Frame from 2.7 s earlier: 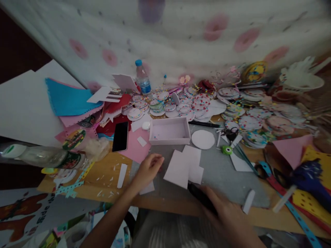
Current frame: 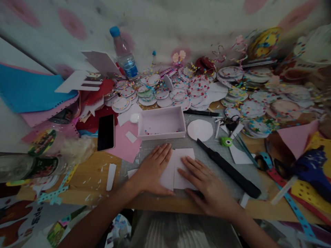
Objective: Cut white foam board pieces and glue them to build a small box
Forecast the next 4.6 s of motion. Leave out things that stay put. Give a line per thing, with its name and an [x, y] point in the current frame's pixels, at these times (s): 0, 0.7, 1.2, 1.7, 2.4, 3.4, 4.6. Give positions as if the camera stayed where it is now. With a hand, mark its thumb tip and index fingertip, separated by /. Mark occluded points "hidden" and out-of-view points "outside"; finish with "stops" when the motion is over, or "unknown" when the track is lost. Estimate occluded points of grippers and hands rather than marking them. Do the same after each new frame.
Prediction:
black utility knife: [230, 170] [230, 170] [230, 170] [230, 170] [222, 162] [196, 175] [178, 198]
rectangular white foam board piece: [165, 169] [166, 168] [165, 164] [166, 164] [160, 176] [171, 176] [166, 170]
L-shaped white foam board piece: [185, 169] [185, 168] [185, 167] [186, 176] [181, 191] stops
left hand: [174, 198]/[174, 151] [175, 192]/[175, 149] [174, 190]/[175, 147] [175, 193]/[175, 149] [151, 243]/[160, 148] [173, 192]/[174, 167] [166, 186]/[171, 185]
right hand: [190, 187]/[179, 171] [187, 185]/[178, 171] [184, 181]/[176, 167] [184, 184]/[177, 169] [217, 165]/[224, 152] [187, 173]/[187, 173] [168, 214]/[169, 203]

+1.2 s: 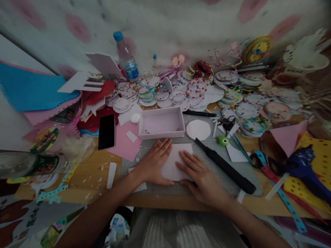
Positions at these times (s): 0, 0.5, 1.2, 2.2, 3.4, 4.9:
black utility knife: [227, 167] [227, 167] [219, 161] [195, 171] [177, 194] [219, 160]
rectangular white foam board piece: [165, 163] [165, 164] [159, 174] [171, 174] [165, 169] [154, 161]
L-shaped white foam board piece: [184, 163] [185, 171] [182, 179] stops
left hand: [174, 187]/[175, 145] [175, 189]/[174, 147] [155, 226]/[161, 144] [173, 186]/[174, 163] [166, 181]/[171, 180] [147, 177]/[157, 155]
right hand: [184, 178]/[176, 165] [184, 181]/[176, 167] [214, 162]/[221, 150] [187, 167]/[186, 169] [169, 206]/[169, 197] [210, 162]/[216, 156]

